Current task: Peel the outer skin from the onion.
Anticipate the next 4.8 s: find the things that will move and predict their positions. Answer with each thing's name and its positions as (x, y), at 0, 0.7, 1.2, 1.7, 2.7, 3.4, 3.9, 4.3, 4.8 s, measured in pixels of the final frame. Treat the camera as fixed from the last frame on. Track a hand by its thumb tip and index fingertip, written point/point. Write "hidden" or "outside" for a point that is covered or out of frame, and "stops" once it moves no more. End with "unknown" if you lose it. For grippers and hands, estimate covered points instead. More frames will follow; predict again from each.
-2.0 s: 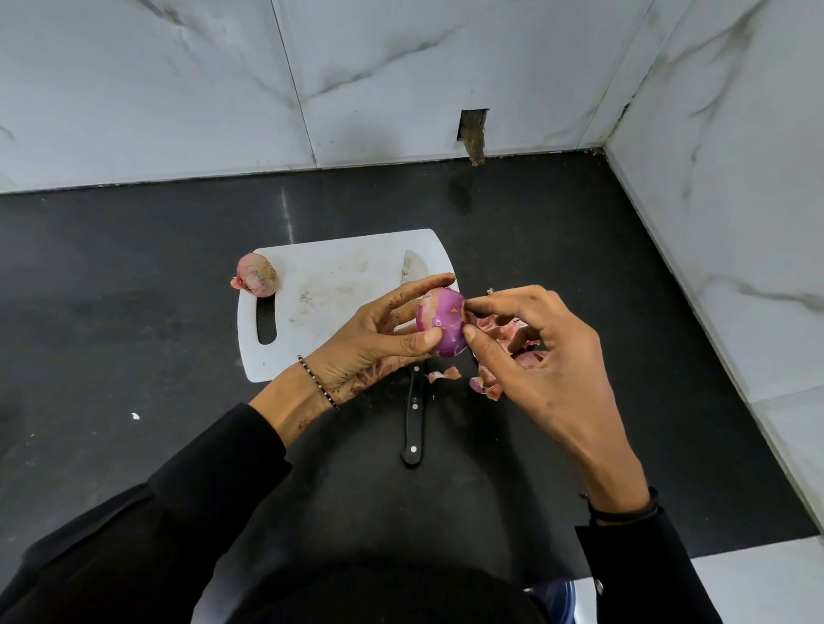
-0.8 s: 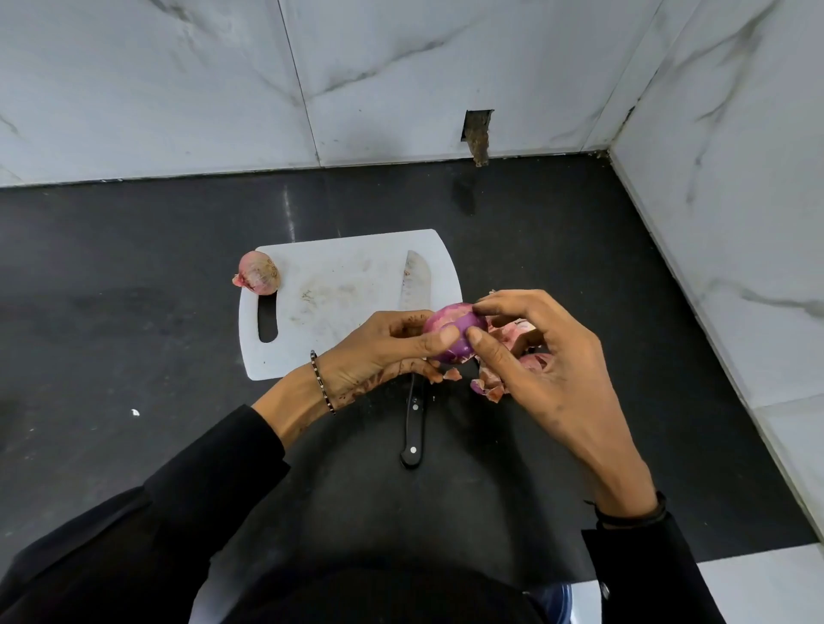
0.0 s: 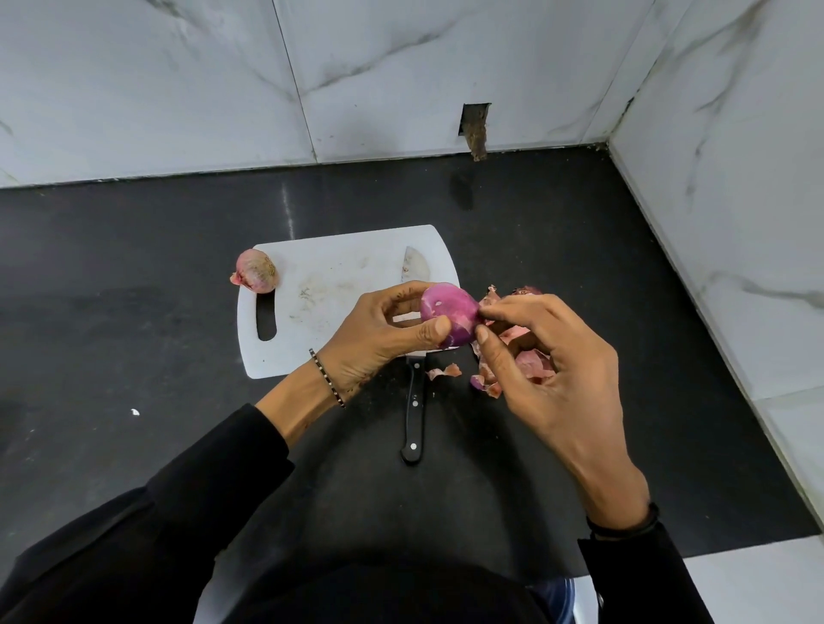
partly peeled purple onion: (449, 314) (459, 321) (458, 308) (458, 313) (466, 310) (443, 296) (443, 306) (442, 304) (442, 321)
left hand: (453, 321)/(455, 294) (479, 361)/(463, 301) (491, 335)/(465, 284) (487, 336)/(455, 266) (474, 348)/(476, 267) (469, 328)/(451, 293) (453, 307)/(465, 311) (441, 298)/(453, 291) (437, 331)/(459, 314)
right hand: (486, 333)/(487, 311) (493, 327)/(496, 303) (492, 313)/(495, 295) (482, 322)/(483, 301) (472, 340)/(490, 315) (503, 329)/(521, 328) (513, 321)/(529, 319) (540, 318)/(548, 315) (537, 330)/(555, 327)

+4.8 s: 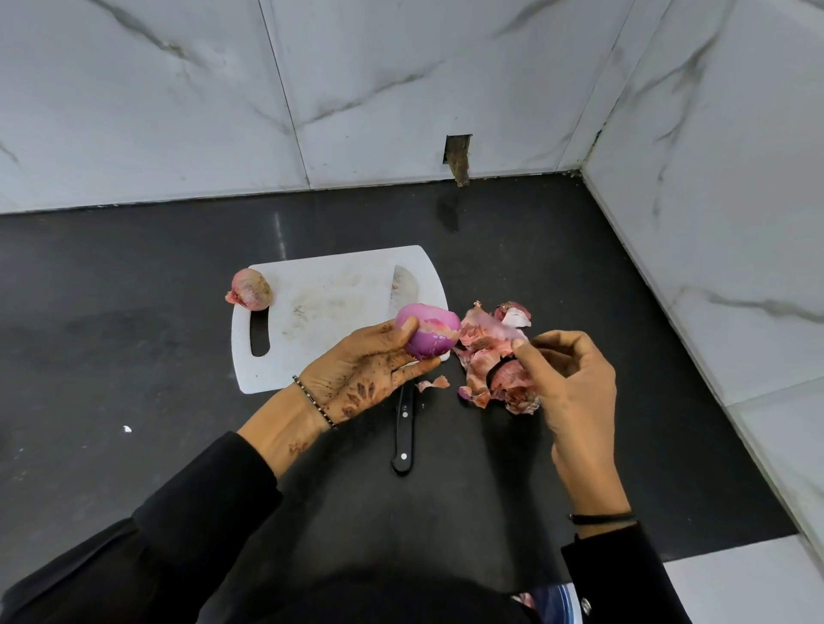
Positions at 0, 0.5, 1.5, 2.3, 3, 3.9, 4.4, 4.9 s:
partly peeled purple onion: (427, 329) (433, 335) (435, 330) (425, 319) (434, 323) (446, 329) stops
left hand: (422, 337)/(445, 325) (428, 348)/(441, 320) (431, 340)/(441, 310) (416, 320)/(436, 319) (426, 307)/(438, 317) (446, 293)/(448, 325) stops
right hand: (519, 339)/(535, 336) (447, 355)/(457, 318) (454, 352)/(463, 324) (498, 317)/(496, 318) (445, 351)/(454, 338) (476, 353)/(474, 327) (480, 359)/(484, 331) (475, 353)/(483, 331)

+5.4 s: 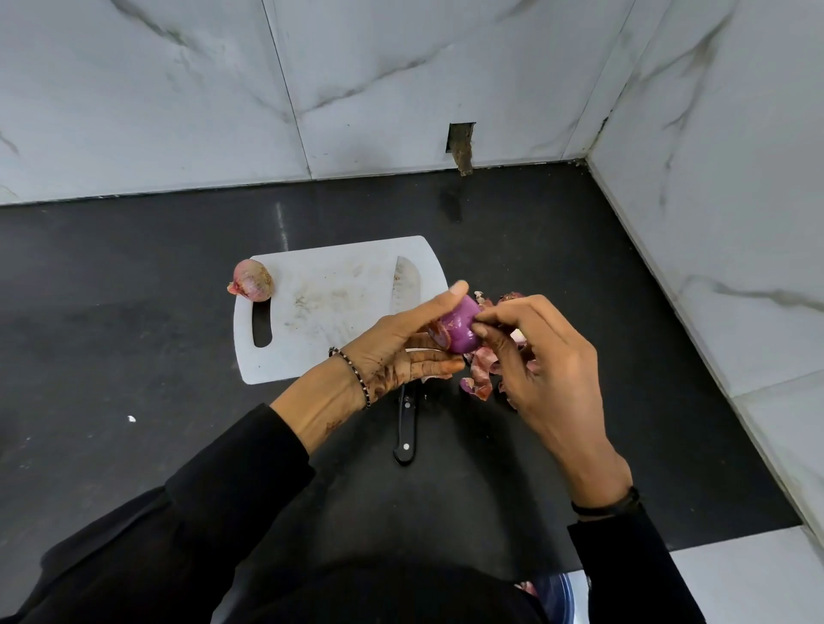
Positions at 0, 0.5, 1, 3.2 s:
partly peeled purple onion: (457, 324) (441, 311) (450, 315) (457, 342)
left hand: (459, 293)/(453, 306) (437, 282)/(450, 302) (463, 329)/(476, 322) (460, 294)/(491, 375)
right hand: (488, 330)/(484, 320) (519, 328)/(515, 318) (471, 297)/(467, 263) (503, 275)/(477, 291)

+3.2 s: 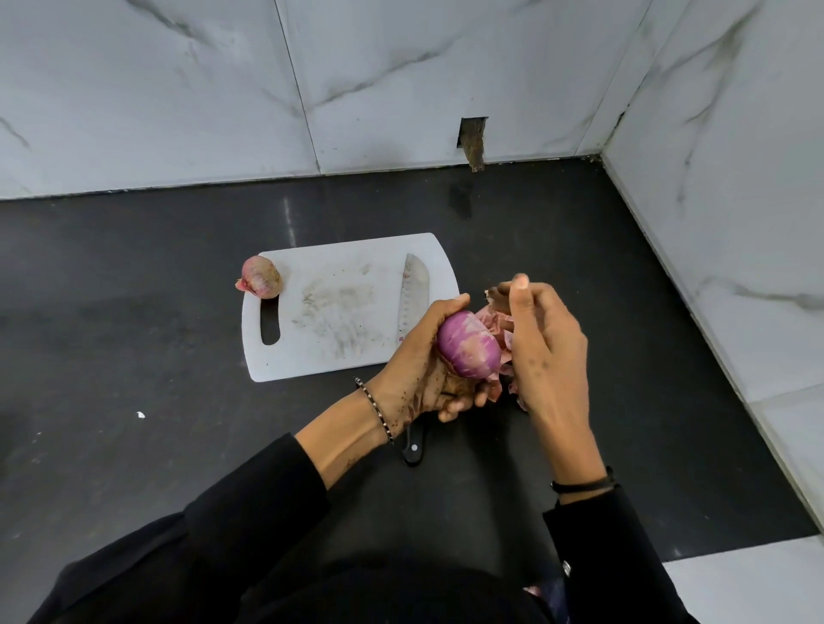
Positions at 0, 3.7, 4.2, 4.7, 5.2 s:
partly peeled purple onion: (469, 345) (491, 337) (480, 346) stops
left hand: (473, 296)/(503, 379) (511, 380)/(498, 289) (506, 381)/(494, 304) (506, 379)/(493, 305) (509, 375)/(498, 319)
right hand: (518, 276)/(490, 292) (539, 295)/(494, 299) (538, 296)/(535, 294) (556, 309)/(558, 288) (536, 340)/(534, 317)

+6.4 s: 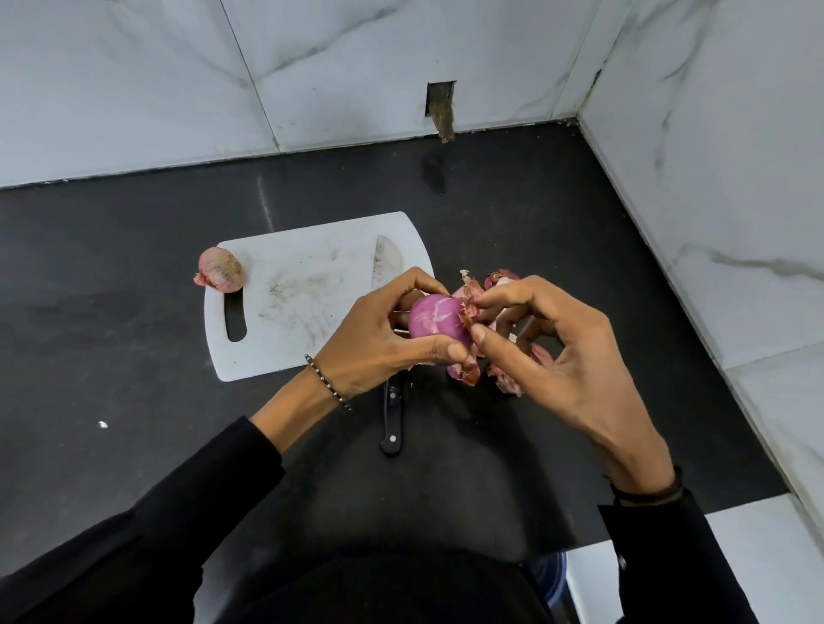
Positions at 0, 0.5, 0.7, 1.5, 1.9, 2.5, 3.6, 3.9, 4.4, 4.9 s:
partly peeled purple onion: (440, 323) (432, 322) (438, 312) (435, 304) (435, 316) (424, 311) (423, 314) (430, 297) (426, 296) (428, 311)
left hand: (468, 339)/(451, 299) (460, 356)/(446, 298) (467, 330)/(453, 291) (460, 344)/(444, 278) (462, 352)/(448, 291) (450, 342)/(434, 286) (444, 290)/(454, 311) (427, 272)/(458, 271) (450, 294)/(442, 271) (448, 284)/(449, 317)
right hand: (477, 331)/(476, 308) (464, 341)/(464, 331) (467, 330)/(476, 326) (465, 333)/(467, 314) (466, 342)/(463, 327) (460, 324)/(453, 309) (447, 308)/(457, 306) (455, 307)/(459, 276) (453, 304)/(452, 306) (452, 305)/(464, 298)

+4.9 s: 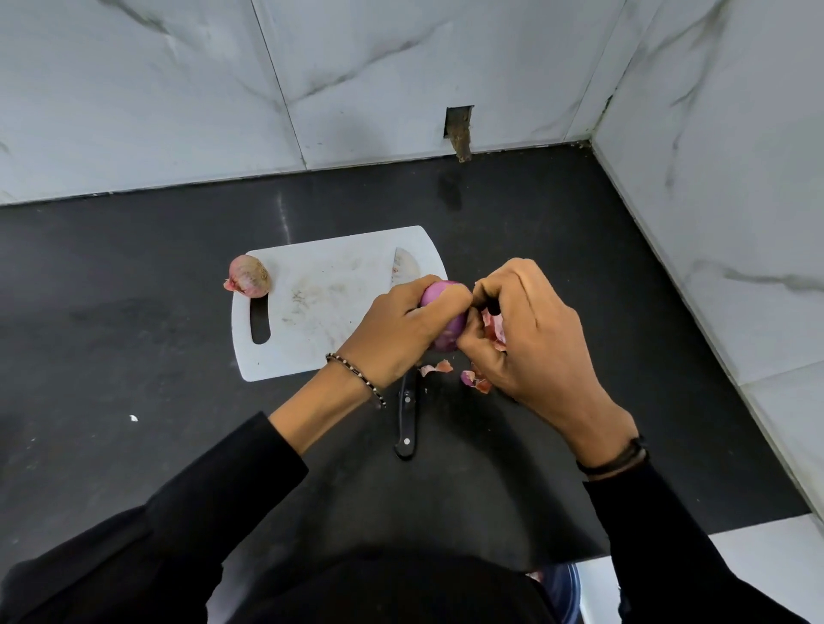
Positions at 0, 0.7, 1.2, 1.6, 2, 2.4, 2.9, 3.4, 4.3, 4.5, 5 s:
partly peeled purple onion: (444, 315) (443, 301) (436, 304) (446, 313) (448, 322) (444, 318) (441, 308) (434, 312) (452, 299) stops
left hand: (464, 289)/(464, 321) (452, 276)/(463, 283) (457, 283)/(456, 291) (456, 268)/(461, 305) (464, 272)/(469, 333) (460, 279)/(467, 321) (441, 271)/(456, 334) (432, 285)/(461, 313) (449, 294)/(473, 271) (451, 295)/(467, 267) (443, 297)/(461, 278)
right hand: (467, 309)/(479, 304) (473, 308)/(472, 291) (465, 306)/(464, 304) (468, 298)/(465, 295) (469, 300)/(471, 299) (467, 296)/(465, 289) (476, 292)/(473, 289) (500, 302)/(491, 294) (473, 333)/(482, 303) (468, 327)/(473, 308) (471, 320)/(481, 298)

